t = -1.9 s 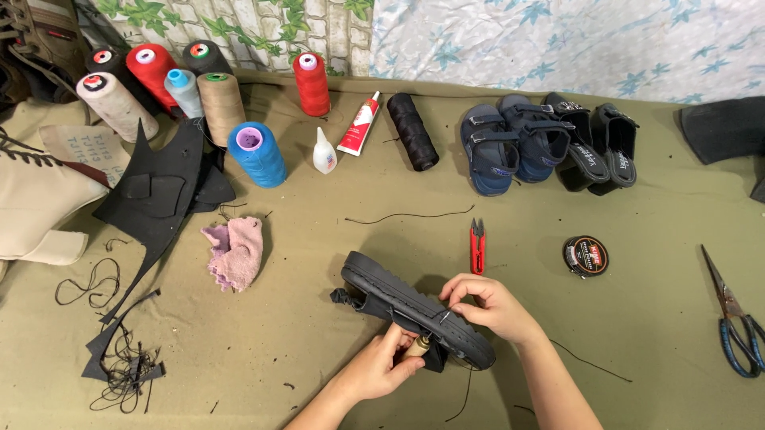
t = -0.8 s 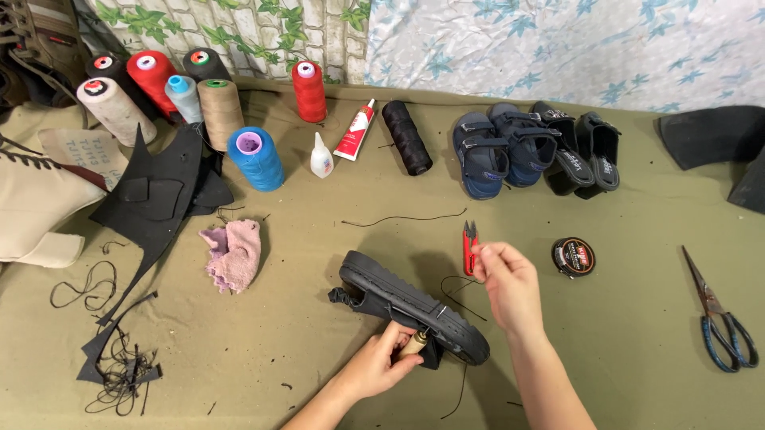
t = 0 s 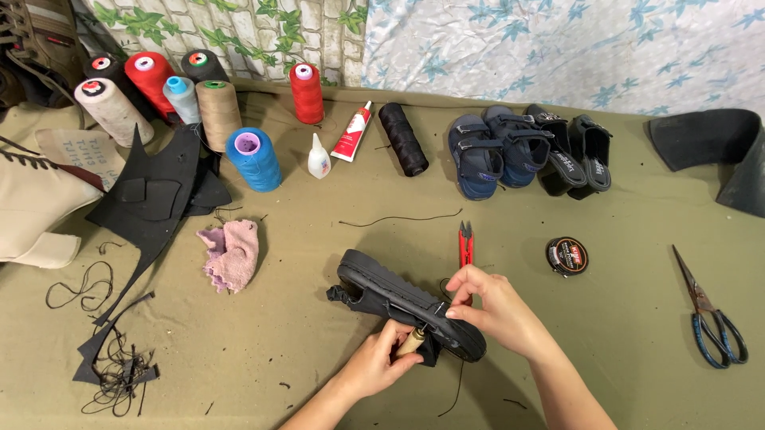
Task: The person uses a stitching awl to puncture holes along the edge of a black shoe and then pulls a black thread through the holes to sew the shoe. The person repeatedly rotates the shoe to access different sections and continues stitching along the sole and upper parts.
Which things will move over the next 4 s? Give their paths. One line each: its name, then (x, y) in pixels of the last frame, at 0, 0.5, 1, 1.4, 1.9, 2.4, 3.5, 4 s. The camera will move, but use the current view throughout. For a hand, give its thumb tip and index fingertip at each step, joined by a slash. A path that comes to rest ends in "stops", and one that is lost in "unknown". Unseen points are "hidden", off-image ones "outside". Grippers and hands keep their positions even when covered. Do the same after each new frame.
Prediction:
right hand: (448, 310)/(452, 295) (446, 319)/(448, 295) (454, 313)/(459, 297) (456, 311)/(462, 298) (469, 321)/(455, 313) (472, 323)/(449, 310) (438, 324)/(454, 307) (437, 324)/(452, 307)

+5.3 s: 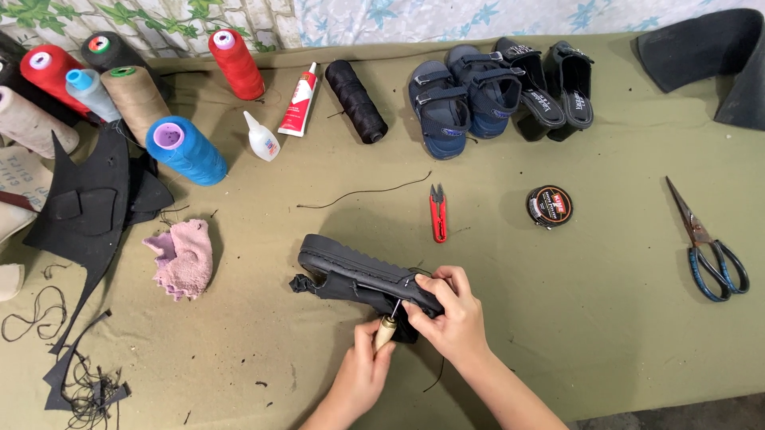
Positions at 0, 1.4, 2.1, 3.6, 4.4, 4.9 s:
black sandal with crossed straps: (373, 281) (403, 276) stops
wooden-handled stitching awl: (387, 327) (387, 302) (412, 297) (400, 300) (407, 305) (408, 305)
black stitching thread: (418, 271) (461, 308) (478, 318) (474, 307) (469, 327) (464, 350)
left hand: (389, 347)/(381, 330) (379, 321)/(376, 294) (405, 318)/(402, 292) (392, 319)/(390, 294) (408, 328)/(394, 301) (409, 326)/(395, 299)
right hand: (409, 303)/(419, 283) (457, 271)/(465, 288) (451, 278)/(454, 280) (468, 277)/(468, 279) (451, 303)/(444, 307) (439, 333)/(433, 342)

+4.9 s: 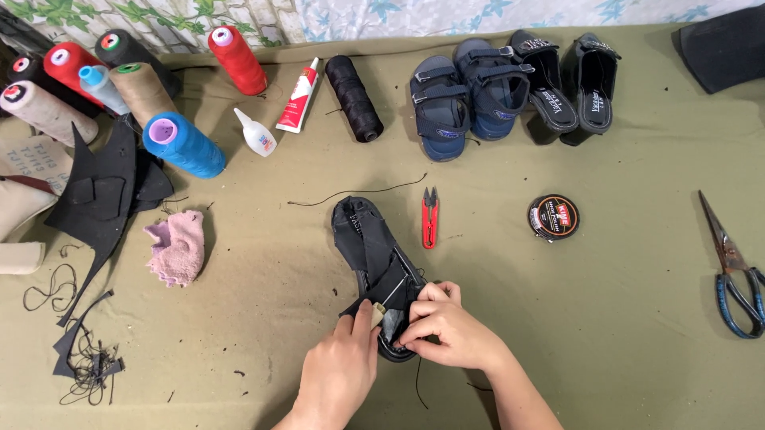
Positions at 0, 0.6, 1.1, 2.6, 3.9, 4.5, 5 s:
wooden-handled stitching awl: (378, 311) (374, 335) (378, 314) (373, 310) (382, 312) (249, 397) (313, 266)
black stitching thread: (418, 364) (418, 363) (416, 363) (419, 360) (422, 360) (424, 300) (418, 289)
left hand: (376, 331)/(365, 302) (371, 357)/(363, 328) (378, 336)/(367, 308) (369, 328)/(363, 303) (376, 325)/(383, 309) (236, 403)/(262, 385) (322, 276)/(317, 262)
right hand: (403, 342)/(396, 351) (409, 335)/(392, 335) (407, 333)/(393, 338) (409, 332)/(393, 337) (419, 326)/(406, 328) (446, 278)/(437, 264) (430, 287)/(425, 276)

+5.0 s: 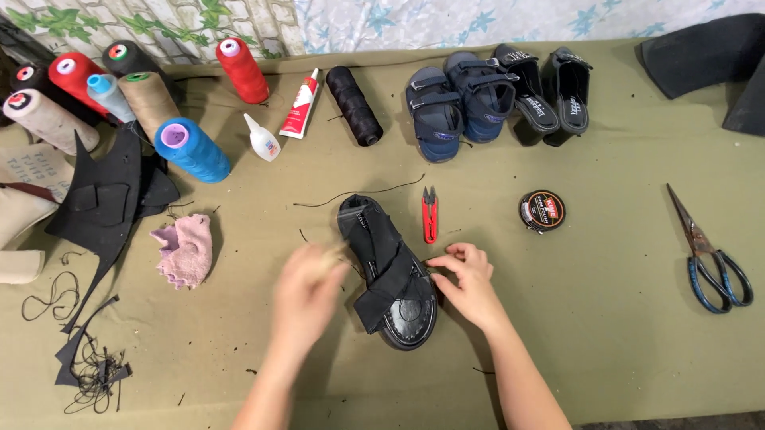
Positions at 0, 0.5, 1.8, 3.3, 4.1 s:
black sandal with crossed straps: (388, 272) (390, 282) (357, 297) (359, 295) (354, 289)
wooden-handled stitching awl: (332, 254) (365, 195) (284, 232) stops
black stitching thread: (430, 272) (424, 268) (462, 275) (459, 267) (443, 265)
left hand: (342, 263)/(336, 250) (364, 206)/(359, 209) (302, 238)/(310, 234) stops
right hand: (436, 276)/(431, 267) (427, 277)/(423, 273) (527, 265)/(520, 266) (400, 288)/(391, 279) (403, 276)/(395, 277)

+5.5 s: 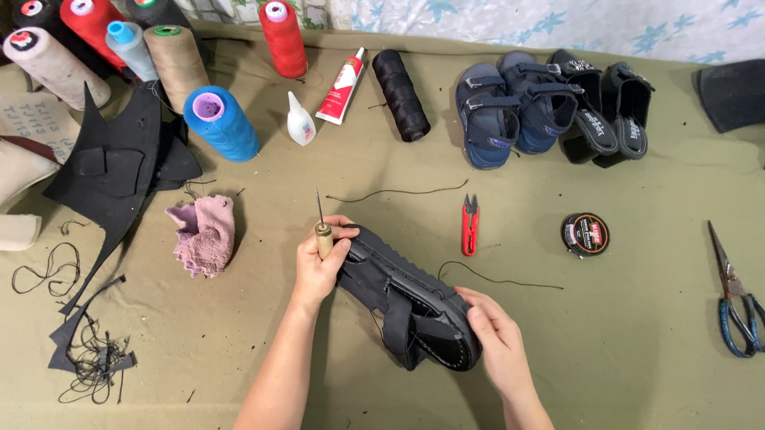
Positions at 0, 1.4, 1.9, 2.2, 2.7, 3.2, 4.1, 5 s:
wooden-handled stitching awl: (324, 233) (323, 235) (324, 234) (324, 234) (316, 245) (316, 246) (322, 249) (281, 231)
black stitching thread: (490, 278) (497, 288) (506, 286) (511, 284) (527, 288) (515, 303) (482, 285) (487, 308)
left hand: (348, 238)/(355, 235) (349, 239)/(355, 235) (348, 239)/(356, 234) (349, 240)/(356, 235) (345, 250)/(353, 245) (346, 250)/(354, 246) (351, 252)/(359, 248) (296, 247)/(277, 234)
right hand: (472, 308)/(450, 298) (474, 301)/(471, 316) (508, 297)/(500, 308) (526, 294)/(514, 304) (534, 306)/(532, 315) (448, 330)/(441, 302) (453, 282)/(453, 293) (470, 321)/(464, 330)

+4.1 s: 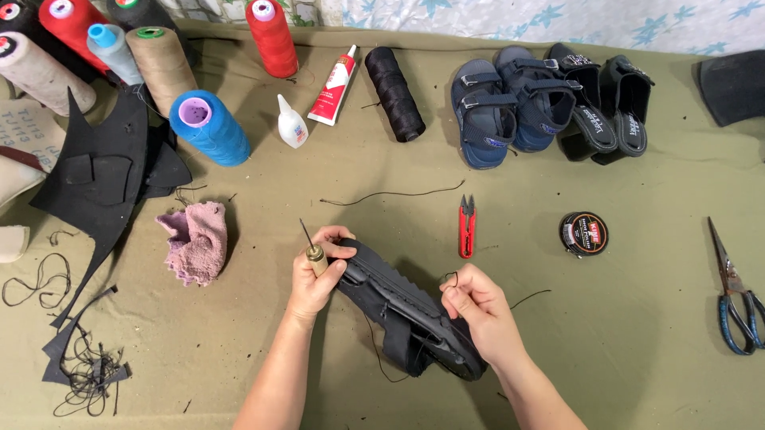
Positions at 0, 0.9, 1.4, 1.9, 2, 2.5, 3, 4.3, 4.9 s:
wooden-handled stitching awl: (316, 257) (273, 238) (327, 255) stops
black stitching thread: (478, 293) (484, 317) (490, 306) (494, 300) (493, 297) (490, 292) (490, 293) (484, 309) (486, 312)
left hand: (345, 260)/(353, 255) (289, 255)/(269, 242) (427, 355)/(414, 332) (404, 341)/(426, 321) (402, 340)/(426, 320) (400, 338)/(423, 322) (396, 341)/(421, 326) (387, 330)/(411, 329) (388, 332)/(413, 332)
right hand: (449, 290)/(449, 300) (467, 331)/(461, 339) (478, 317)/(473, 321) (479, 309)/(475, 314) (481, 305)/(477, 313) (478, 299)/(474, 300) (479, 298)/(474, 300) (468, 345)/(457, 345) (474, 345)/(463, 345)

